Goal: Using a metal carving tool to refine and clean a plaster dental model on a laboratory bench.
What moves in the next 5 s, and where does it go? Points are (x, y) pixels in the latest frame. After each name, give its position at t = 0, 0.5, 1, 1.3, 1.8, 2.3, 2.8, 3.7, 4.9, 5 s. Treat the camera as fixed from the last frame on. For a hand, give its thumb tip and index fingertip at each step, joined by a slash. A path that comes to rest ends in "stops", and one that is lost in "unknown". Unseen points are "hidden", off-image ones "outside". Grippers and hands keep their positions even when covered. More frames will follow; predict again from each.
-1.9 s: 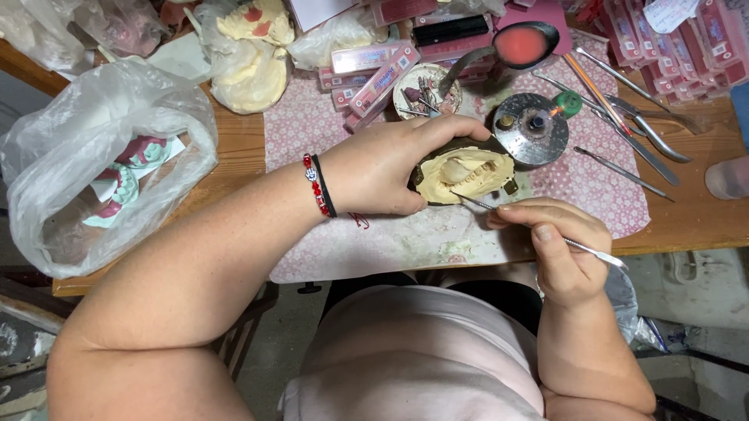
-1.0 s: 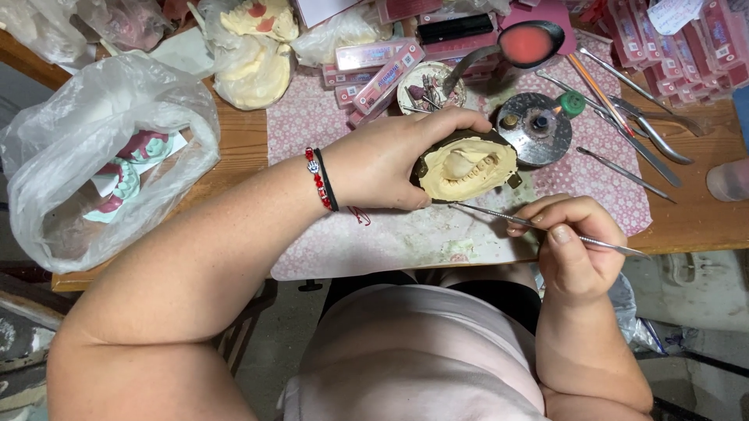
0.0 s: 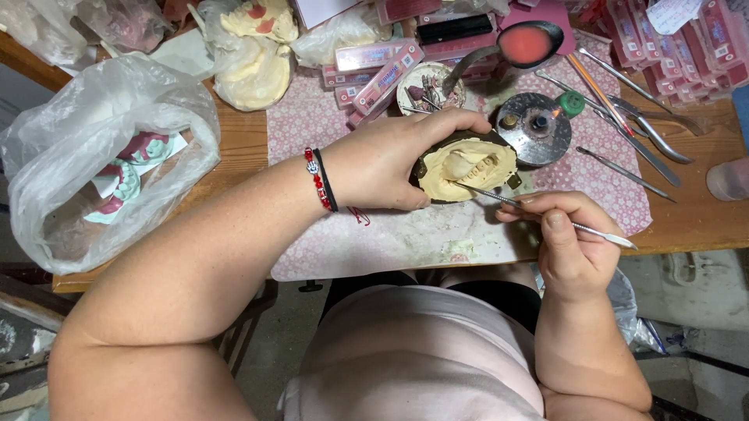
plaster dental model in metal flask: (467, 170) (467, 169) (466, 170) (465, 171) (465, 172) (466, 170) (466, 171) (468, 169) (473, 148) (474, 163)
double-ended metal carving tool: (543, 215) (544, 217) (541, 221) (548, 209) (536, 232) (536, 225) (539, 226) (606, 225) (636, 165) (638, 165)
left hand: (421, 196)/(485, 131) (421, 195)/(486, 131) (421, 195)/(484, 132) (420, 195)/(485, 134) (418, 197)/(484, 135) (420, 195)/(485, 135) (416, 198)/(486, 135) (417, 195)/(485, 131) (439, 203)/(463, 106) (439, 211)/(468, 126)
right hand: (549, 212)/(531, 206) (549, 216)/(529, 207) (541, 217)/(523, 209) (539, 195)/(524, 197) (540, 233)/(514, 221) (539, 224)/(516, 215) (543, 225)/(521, 215) (630, 221)/(600, 225) (675, 166)/(638, 158) (678, 168)/(638, 160)

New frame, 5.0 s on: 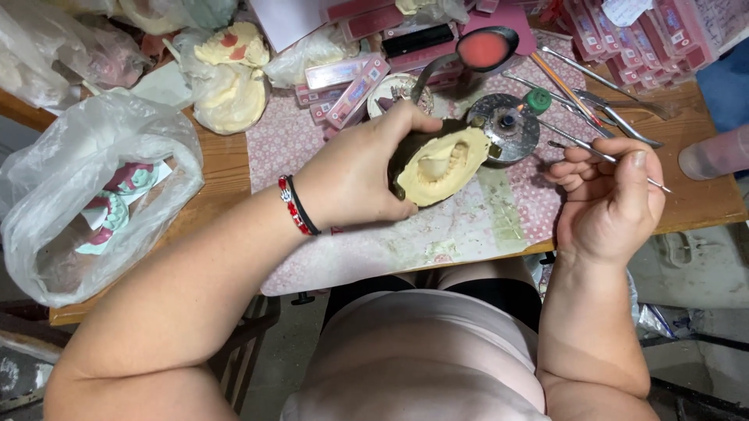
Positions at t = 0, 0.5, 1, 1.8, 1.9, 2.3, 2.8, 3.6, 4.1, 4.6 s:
double-ended metal carving tool: (599, 153) (592, 152) (588, 151) (591, 154) (607, 180) (533, 217) (527, 216) (532, 220) (533, 217) (609, 187)
left hand: (413, 213)/(432, 130) (408, 216)/(432, 132) (412, 219)/(447, 134) (406, 223)/(456, 131) stops
right hand: (634, 152)/(600, 148) (623, 148)/(589, 147) (626, 150)/(590, 145) (629, 154)/(592, 149) (630, 175)/(601, 173) (542, 213)/(517, 210) (532, 213)/(512, 208) (541, 217)/(517, 217) (539, 213)/(517, 212) (641, 174)/(612, 181)

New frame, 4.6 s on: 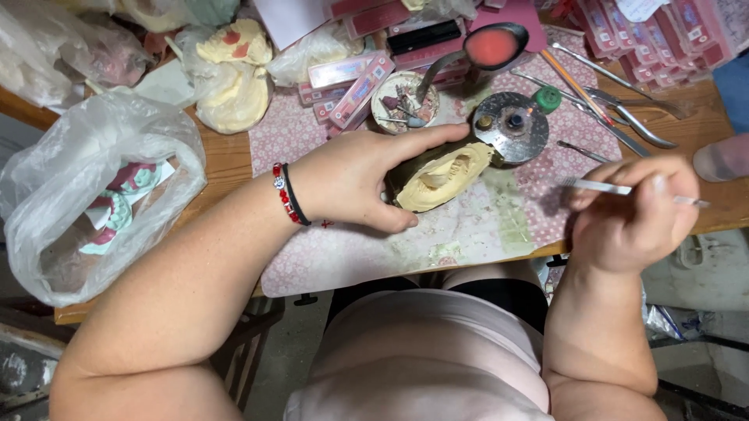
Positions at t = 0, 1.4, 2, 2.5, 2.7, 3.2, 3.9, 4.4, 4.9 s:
double-ended metal carving tool: (620, 191) (618, 153) stops
right hand: (654, 178)/(624, 184) (650, 142)/(615, 143) (648, 144)/(616, 144) (641, 145)/(613, 145) (639, 148)/(614, 145) stops

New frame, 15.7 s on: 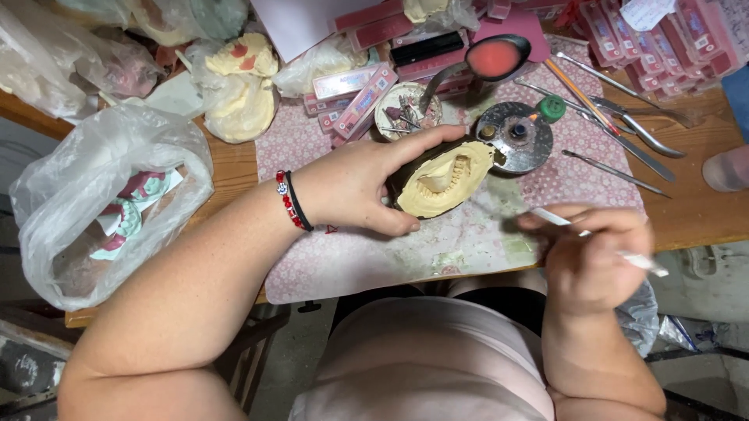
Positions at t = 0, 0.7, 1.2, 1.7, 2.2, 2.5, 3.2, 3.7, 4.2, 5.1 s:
double-ended metal carving tool: (591, 236) (525, 236) (518, 240) (491, 221) (500, 217) (495, 226) (508, 186) (521, 191) (533, 222) (532, 215)
right hand: (610, 233)/(577, 225) (542, 241)/(527, 235) (529, 242)/(517, 238) (477, 213)/(483, 221) (480, 207)/(464, 201) (484, 221)/(464, 219) (491, 177)/(477, 197) (507, 172)/(485, 200) (543, 219)/(527, 214) (536, 206)/(519, 207)

